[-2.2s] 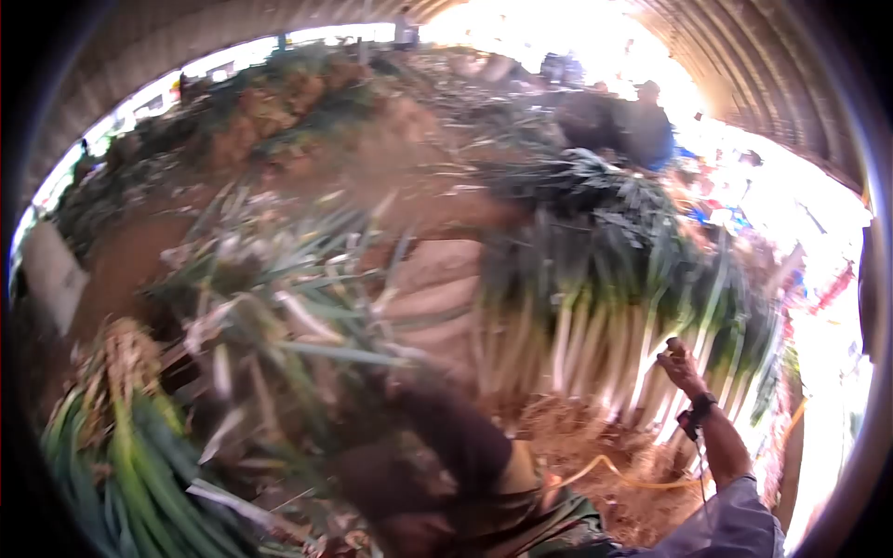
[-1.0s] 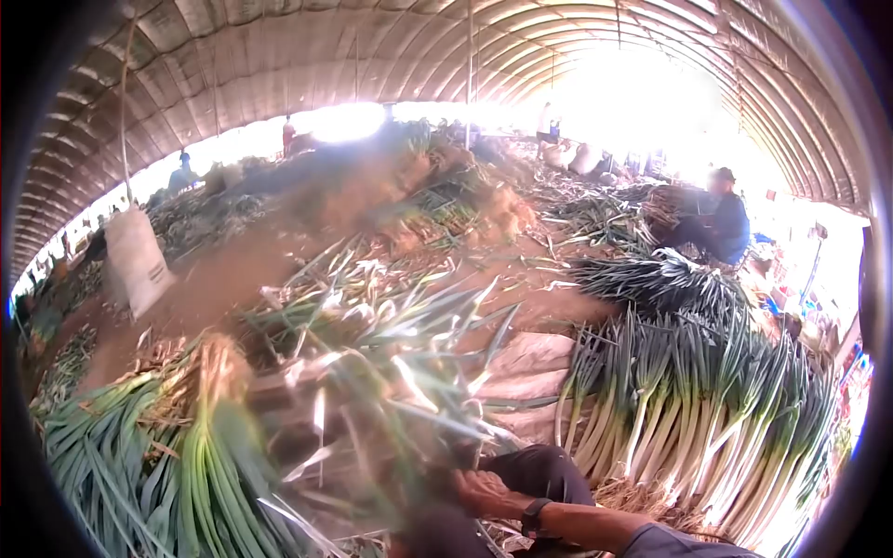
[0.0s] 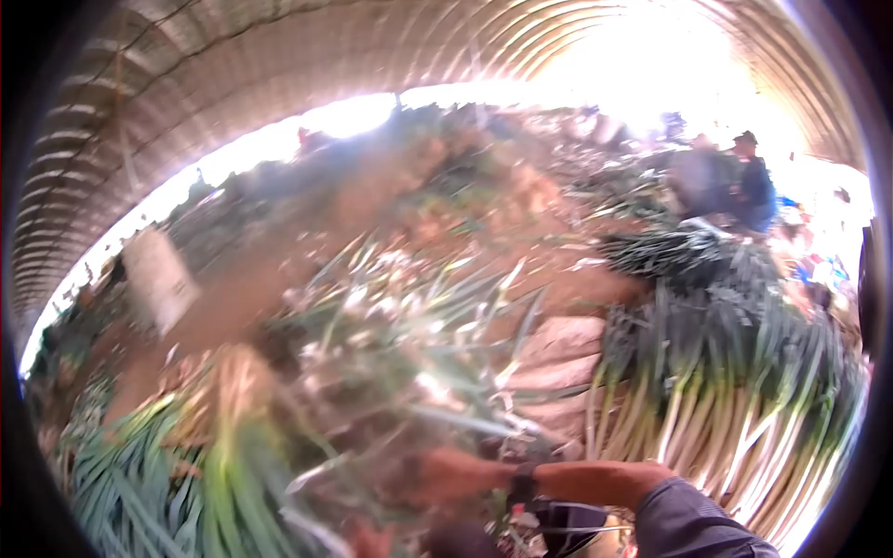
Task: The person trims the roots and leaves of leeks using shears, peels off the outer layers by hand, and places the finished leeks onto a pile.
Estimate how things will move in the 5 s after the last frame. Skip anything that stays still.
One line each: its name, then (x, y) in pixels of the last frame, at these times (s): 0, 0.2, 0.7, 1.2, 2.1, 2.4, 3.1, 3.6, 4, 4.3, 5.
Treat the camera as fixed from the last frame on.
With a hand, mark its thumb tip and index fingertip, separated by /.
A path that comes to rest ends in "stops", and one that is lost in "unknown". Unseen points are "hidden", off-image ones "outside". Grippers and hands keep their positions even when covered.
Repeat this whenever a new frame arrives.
dark trimming tool with hose: hidden (413, 467) (409, 449) (404, 450) (392, 457) (395, 455) (399, 458) (394, 458) (392, 461) stops
slender leek: hidden hidden (236, 405) (236, 405) (310, 434) (348, 436) (369, 444) stops
thick leek: hidden hidden (225, 418) (225, 418) (291, 442) (334, 453) (348, 456) stops
leek with tan sheath: hidden hidden hidden hidden hidden hidden hidden hidden hidden (231, 413) (310, 452)
left hand: (394, 523)/(361, 513) (413, 522)/(384, 503) (314, 488)/(294, 471) (240, 454)/(203, 435) (318, 490)/(295, 484) (365, 512)/(340, 502) (200, 444)/(179, 416) (203, 440)/(183, 412) (207, 433)/(187, 416) (214, 428)/(199, 422) (300, 482)/(286, 482)
right hand: (409, 485)/(411, 470) (414, 494)/(399, 463) (418, 475)/(415, 446) (418, 479)/(412, 445) (416, 491)/(402, 445) (412, 488)/(400, 444) (418, 491)/(408, 447) (419, 492)/(408, 445) (417, 497)/(406, 448) (418, 495)/(404, 446) (424, 494)/(408, 448)

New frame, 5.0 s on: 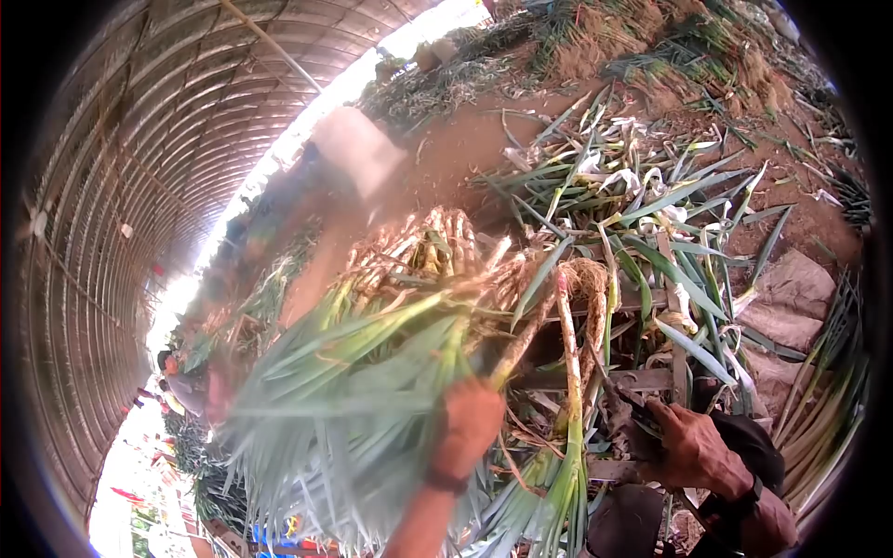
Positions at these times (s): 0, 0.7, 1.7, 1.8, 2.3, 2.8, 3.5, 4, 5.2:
dark trimming tool with hose: (636, 421) (643, 422) (649, 434) (655, 436) (686, 471) (668, 484) (663, 490) (652, 438) (649, 387)
slender leek: (592, 349) (592, 349) (592, 349) (592, 349) (592, 349) (613, 377) (626, 398) (618, 390) (627, 376)
thick leek: (571, 349) (571, 349) (571, 349) (571, 349) (569, 371) (570, 380) (577, 390) stops
left hand: (501, 396)/(483, 391) (414, 338)/(394, 330) (495, 424)/(464, 412) (530, 433)/(496, 419) (616, 440)/(594, 425) (610, 451)/(599, 437) (492, 410)/(481, 398) (612, 450)/(602, 437) (619, 427)/(606, 418)
right hand: (646, 471)/(656, 404) (651, 471)/(662, 405) (654, 480)/(665, 422) (657, 480)/(668, 419) (681, 511)/(701, 448) (670, 521)/(689, 481) (666, 526)/(687, 488) (659, 475)/(669, 431) (661, 410)/(663, 381)

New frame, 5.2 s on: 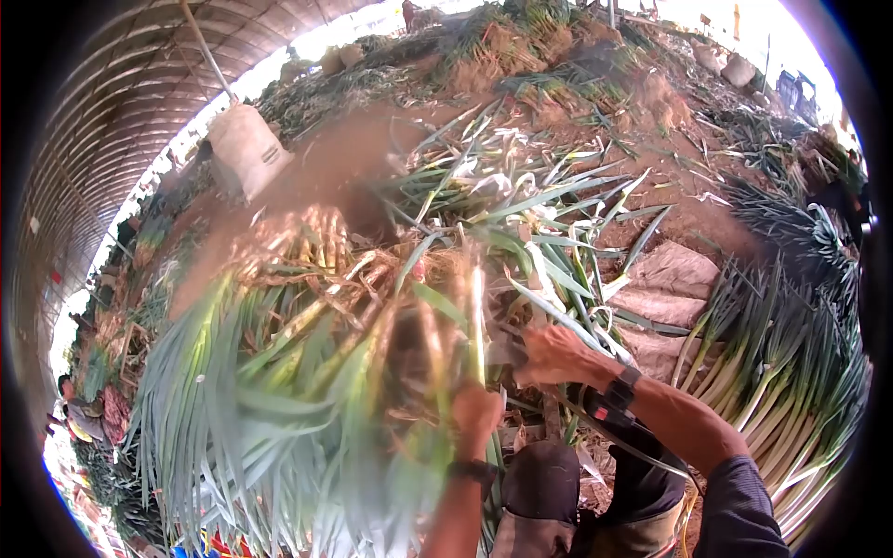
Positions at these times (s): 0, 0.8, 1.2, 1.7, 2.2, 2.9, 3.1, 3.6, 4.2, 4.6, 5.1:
dark trimming tool with hose: (508, 349) (527, 449) (511, 472) (477, 420) (448, 366) (472, 373) (521, 432) (552, 449) (529, 461) (531, 463) (509, 484)
slender leek: (477, 332) (462, 396) stops
thick leek: (434, 342) (436, 370) (432, 373) (428, 365) (423, 351) (421, 348) (427, 352) (444, 391) (437, 442) (464, 453) (469, 397)
left hand: (488, 395)/(475, 388) (461, 437)/(445, 418) (424, 423)/(418, 421) (453, 418)/(428, 403) (458, 423)/(431, 409) (464, 415)/(432, 410) (469, 419)/(433, 413) (475, 468)/(450, 464) (479, 537)/(446, 516) outside/(457, 543) (476, 491)/(467, 478)
right hand: (523, 369)/(522, 344) (553, 488)/(549, 439) (532, 508)/(530, 465) (499, 454)/(504, 416) (472, 396)/(471, 363) (479, 395)/(465, 369) (544, 469)/(532, 415) (571, 488)/(569, 439) (546, 505)/(541, 450) (548, 498)/(537, 446) (528, 521)/(523, 472)

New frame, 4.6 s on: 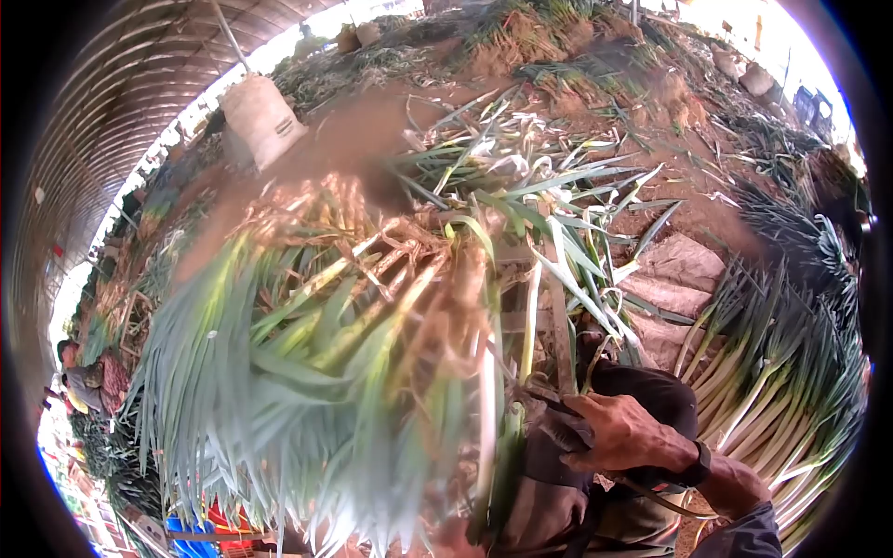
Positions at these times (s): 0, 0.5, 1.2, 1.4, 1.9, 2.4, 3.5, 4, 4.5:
dark trimming tool with hose: (558, 418) (532, 443) (521, 436) (520, 450) (499, 401) (487, 346) (502, 460) (509, 397) (510, 421)
thick leek: (487, 412) (502, 348) (490, 336) stops
left hand: (483, 534)/(466, 513) (491, 457)/(483, 443) (453, 400)/(432, 387) (453, 405)/(428, 388) (448, 408)/(427, 399) (455, 396)/(425, 394) (441, 417)/(424, 404) (452, 407)/(432, 387) (448, 396)/(442, 390)
right hand: (573, 455)/(564, 401) (550, 481)/(546, 432) (531, 462)/(522, 422) (531, 490)/(535, 445) (512, 438)/(526, 407) (499, 380)/(510, 354) (522, 498)/(532, 460) (526, 437)/(537, 399) (522, 459)/(520, 413)

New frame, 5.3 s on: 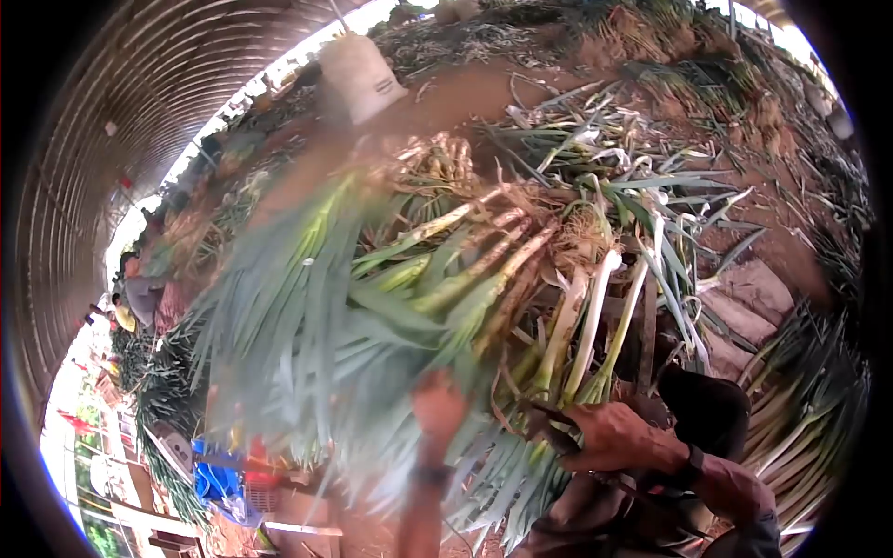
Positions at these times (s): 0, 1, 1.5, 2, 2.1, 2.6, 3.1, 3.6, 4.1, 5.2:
dark trimming tool with hose: (553, 427) (557, 421) (540, 426) (545, 376) (545, 361) (535, 325) (555, 371) (581, 447) (564, 393) (551, 410)
long leafy leek: (505, 314) (501, 319) (502, 322) (505, 322) (505, 321) (505, 316) (509, 307) (515, 329) (513, 335) (510, 320)
long leafy leek: (505, 272) (505, 272) (505, 272) (505, 272) (505, 272) (505, 272) (505, 272) (505, 272) (503, 283) (487, 333)
left hand: (462, 385)/(452, 372) (484, 387)/(457, 370) (489, 382)/(460, 364) (493, 383)/(464, 365) (493, 382)/(464, 365) (490, 376)/(460, 363) (486, 363)/(464, 350) (498, 394)/(471, 372) (482, 397)/(467, 390) (480, 430)/(459, 413)
right hand: (568, 456)/(553, 406) (565, 457)/(579, 425) (553, 461)/(569, 432) (548, 411)/(561, 375) (551, 400)/(563, 366) (548, 351)/(553, 318) (568, 400)/(555, 357) (597, 489)/(609, 446) (575, 436)/(593, 398) (561, 449)/(577, 416)

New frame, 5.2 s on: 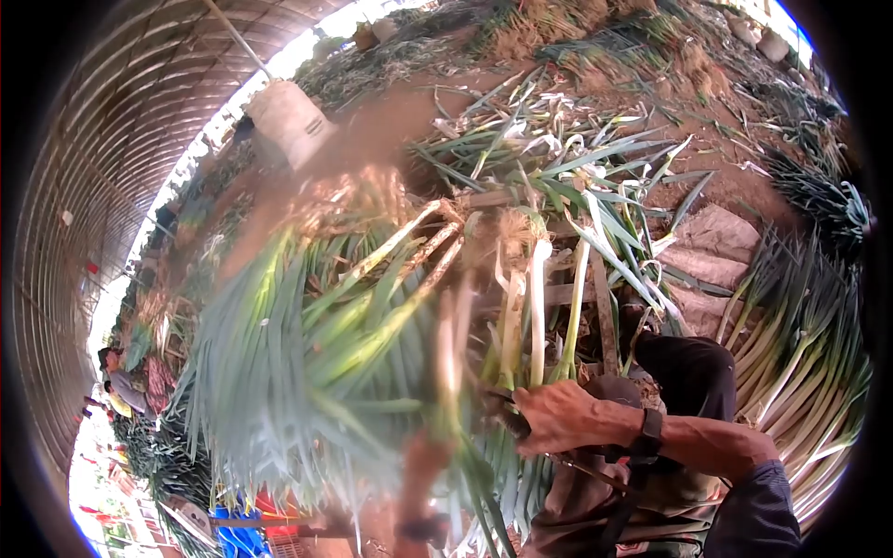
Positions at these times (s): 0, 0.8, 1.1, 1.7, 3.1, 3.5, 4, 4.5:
dark trimming tool with hose: (505, 412) (472, 363) (473, 359) (511, 433) (625, 349) (628, 335) hidden hidden
long leafy leek: (462, 332) (464, 331) (462, 333) (454, 341) (463, 319) (458, 320) (531, 344) (528, 375)
long leafy leek: (445, 349) (445, 354) (444, 358) (426, 359) (450, 319) (438, 311) (504, 336) (491, 388)
left hand: (456, 442)/(435, 430) (448, 433)/(442, 431) (443, 432)/(437, 431) (434, 413)/(424, 409) (469, 364)/(448, 358) (458, 387)/(445, 369) (502, 461)/(507, 420) (514, 488)/(505, 456)
right hand: (524, 446)/(535, 411) (492, 391)/(481, 361) (497, 385)/(483, 363) (537, 464)/(536, 423) (634, 387)/(654, 347) (633, 379)/(645, 350) (542, 412)/(515, 340) (550, 313)/(526, 290)

